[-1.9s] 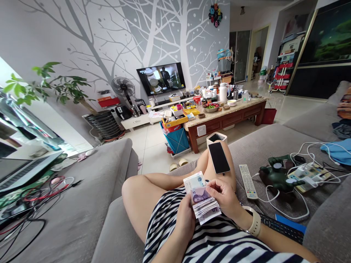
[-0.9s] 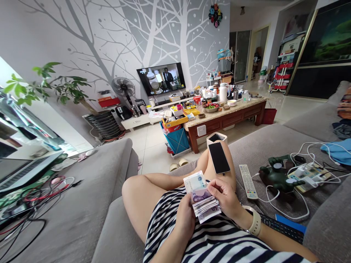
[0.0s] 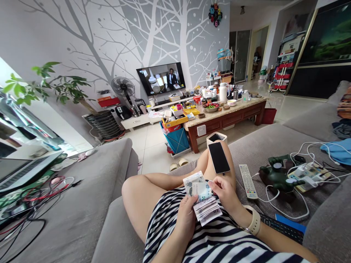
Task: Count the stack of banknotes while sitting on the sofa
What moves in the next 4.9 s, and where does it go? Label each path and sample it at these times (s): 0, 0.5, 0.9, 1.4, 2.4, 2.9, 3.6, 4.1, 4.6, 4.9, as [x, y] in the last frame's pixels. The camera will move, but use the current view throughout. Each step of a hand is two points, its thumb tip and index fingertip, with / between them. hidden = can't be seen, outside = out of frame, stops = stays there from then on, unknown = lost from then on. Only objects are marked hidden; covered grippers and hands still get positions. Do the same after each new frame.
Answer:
stack of banknotes: [202, 198] [202, 198] [197, 194] [197, 198] [196, 194] [195, 193] [196, 195] [197, 197] stops
left hand: [200, 194]/[200, 195] [198, 192]/[200, 192] [189, 189]/[194, 186] [191, 191]/[196, 190] [194, 191]/[196, 188] [189, 188]/[192, 187] [187, 188]/[197, 187] [193, 192]/[198, 187] [190, 190]/[198, 188] [190, 191]/[196, 194]
right hand: [209, 182]/[213, 190] [208, 184]/[212, 192] [202, 182]/[207, 188] [200, 187]/[204, 192] [199, 181]/[205, 184] [200, 182]/[204, 188] [203, 186]/[204, 189] [204, 187]/[206, 189] [204, 188]/[207, 192] [205, 186]/[206, 195]

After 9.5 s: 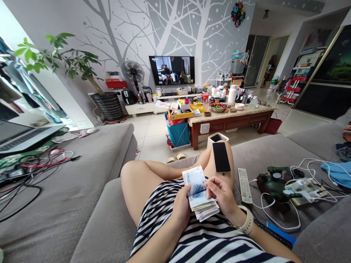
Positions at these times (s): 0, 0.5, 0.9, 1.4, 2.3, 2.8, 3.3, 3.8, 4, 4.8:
right hand: [208, 182]/[206, 188] [202, 188]/[209, 185] [205, 183]/[211, 189] [205, 182]/[210, 190] [207, 182]/[206, 187] [208, 183]/[207, 188] [211, 182]/[210, 194] [209, 178]/[213, 177] [208, 179]/[210, 176] [208, 183]/[208, 179]

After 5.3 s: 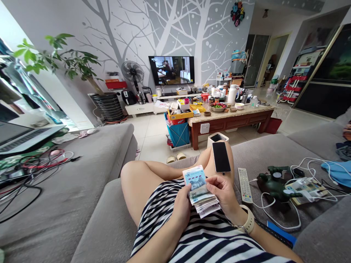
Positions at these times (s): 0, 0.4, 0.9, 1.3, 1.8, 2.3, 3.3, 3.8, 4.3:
right hand: [207, 186]/[207, 183] [207, 185]/[209, 188] [208, 181]/[212, 186] [209, 180]/[212, 187] [208, 182]/[210, 189] [208, 182]/[208, 185] [208, 183]/[212, 190] [208, 179]/[212, 187] [209, 179]/[212, 189]

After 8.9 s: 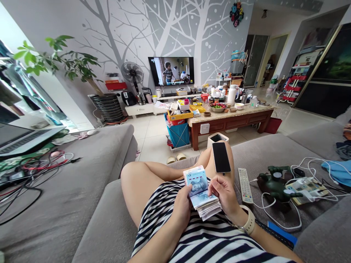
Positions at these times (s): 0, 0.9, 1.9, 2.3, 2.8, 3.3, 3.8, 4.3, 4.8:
right hand: [212, 180]/[211, 191] [208, 182]/[213, 190] [208, 184]/[209, 189] [209, 184]/[209, 189] [209, 184]/[209, 188] [212, 181]/[208, 190] [205, 183]/[212, 183] [207, 182]/[213, 191] [207, 183]/[207, 186]

